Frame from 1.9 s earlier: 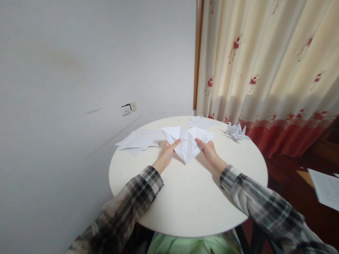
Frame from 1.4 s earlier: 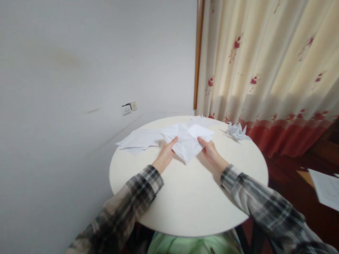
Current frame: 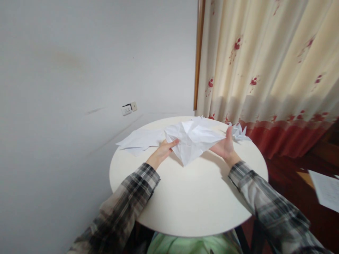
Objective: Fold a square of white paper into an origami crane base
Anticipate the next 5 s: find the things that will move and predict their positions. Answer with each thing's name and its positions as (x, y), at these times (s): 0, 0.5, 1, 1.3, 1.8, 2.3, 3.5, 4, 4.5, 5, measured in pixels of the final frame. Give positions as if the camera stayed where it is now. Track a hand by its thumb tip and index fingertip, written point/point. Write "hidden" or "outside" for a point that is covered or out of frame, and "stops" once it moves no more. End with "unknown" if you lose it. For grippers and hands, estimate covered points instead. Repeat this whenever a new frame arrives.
creased white paper square: (192, 140) (190, 146) (190, 147) (188, 146) (189, 142) (196, 129) (186, 146) stops
left hand: (179, 141)/(179, 135) (178, 146)/(179, 139) (179, 146)/(180, 140) (179, 144)/(178, 140) (176, 138)/(176, 138) (181, 142)/(186, 142) (177, 145)/(178, 140) (178, 146)/(178, 140) (176, 148)/(172, 139) (191, 158)/(194, 153)
right hand: (228, 127)/(205, 130) (211, 133)/(202, 140) (202, 142)/(199, 137) (201, 142)/(201, 136) (201, 139)/(203, 136) (208, 136)/(210, 133) (208, 132)/(200, 140) (198, 146)/(196, 141) (196, 148)/(201, 140) (193, 152)/(186, 144)

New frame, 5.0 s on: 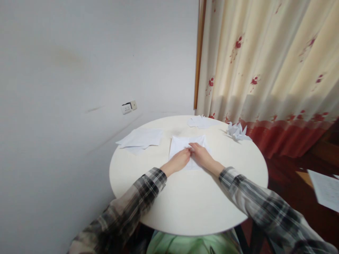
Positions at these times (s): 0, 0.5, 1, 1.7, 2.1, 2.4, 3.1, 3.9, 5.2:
creased white paper square: (189, 149) (190, 155) (190, 155) (190, 155) (191, 159) (190, 162) (192, 160) stops
left hand: (192, 159)/(195, 154) (189, 156)/(188, 148) (184, 156)/(188, 150) (179, 149)/(174, 143) (179, 152)/(186, 149) (188, 154)/(188, 147) (187, 155)/(187, 148) (187, 155)/(187, 148) (180, 151)/(177, 144)
right hand: (195, 153)/(188, 145) (190, 154)/(188, 147) (198, 152)/(200, 145) (197, 154)/(199, 147) (200, 149)/(203, 151) (189, 156)/(185, 151) (194, 156)/(198, 147) (199, 151)/(209, 144) (192, 161)/(192, 151)

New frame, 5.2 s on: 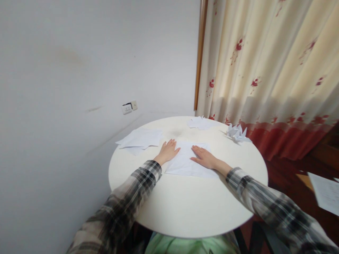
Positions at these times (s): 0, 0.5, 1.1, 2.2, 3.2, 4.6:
creased white paper square: (189, 159) (189, 159) (189, 159) (189, 159) (192, 152) (190, 151)
left hand: (180, 148)/(177, 142) (191, 162)/(194, 153) (182, 170)/(187, 155) (178, 173)/(185, 156) (185, 152)/(185, 145) (195, 164)/(197, 152)
right hand: (191, 159)/(191, 149) (194, 156)/(192, 147) (197, 155)/(194, 146) (197, 156)/(195, 146) (189, 166)/(184, 151) (197, 148)/(191, 150)

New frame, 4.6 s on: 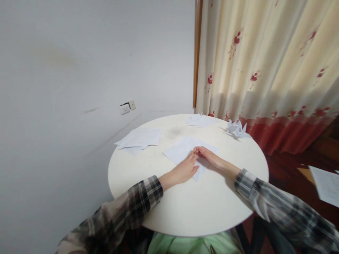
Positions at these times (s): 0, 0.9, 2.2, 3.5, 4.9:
left hand: (198, 166)/(200, 153) (187, 164)/(186, 162) (189, 164)/(192, 155) (190, 157)/(190, 149) (195, 161)/(194, 150)
right hand: (200, 149)/(193, 151) (197, 156)/(192, 154) (195, 164)/(192, 157) (199, 151)/(199, 145) (206, 148)/(208, 142)

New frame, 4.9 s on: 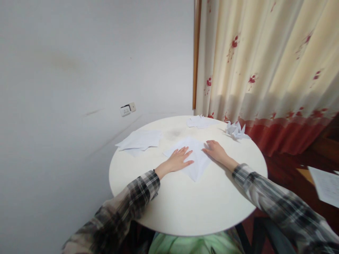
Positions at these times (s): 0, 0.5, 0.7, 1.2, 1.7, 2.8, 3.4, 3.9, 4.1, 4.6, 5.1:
creased white paper square: (194, 155) (194, 155) (194, 156) (195, 156) (207, 122) (191, 156) (191, 156) (192, 153) (192, 154) (192, 151) (157, 130)
right hand: (203, 149)/(206, 143) (207, 147)/(211, 149) (208, 145)/(212, 144) (208, 145)/(210, 140) (221, 135)/(218, 132) (193, 160)/(194, 149) (204, 153)/(207, 145) (207, 149)/(209, 144) stops

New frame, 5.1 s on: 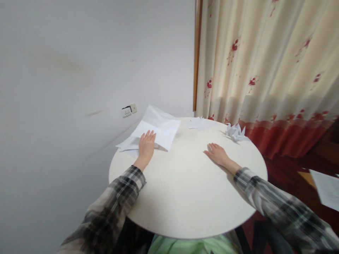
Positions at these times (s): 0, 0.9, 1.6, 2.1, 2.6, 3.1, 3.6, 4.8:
creased white paper square: (155, 129) (140, 140) (136, 138) stops
white origami crane: (237, 135) (237, 135) (231, 134) (184, 147) (186, 142) (187, 140) (190, 138) (190, 138)
left hand: (152, 141)/(157, 135) (158, 144)/(152, 136) (167, 146)/(167, 136) (183, 152)/(182, 139) (184, 144)/(184, 146) (183, 143)/(185, 142) (186, 144)/(186, 144) (180, 140)/(169, 132)
right hand: (205, 151)/(208, 146) (225, 136)/(226, 128) (231, 142)/(227, 139) (192, 143)/(190, 147) (188, 151)/(188, 147) (186, 149)/(187, 148) (189, 144)/(187, 144) (194, 142)/(192, 141)

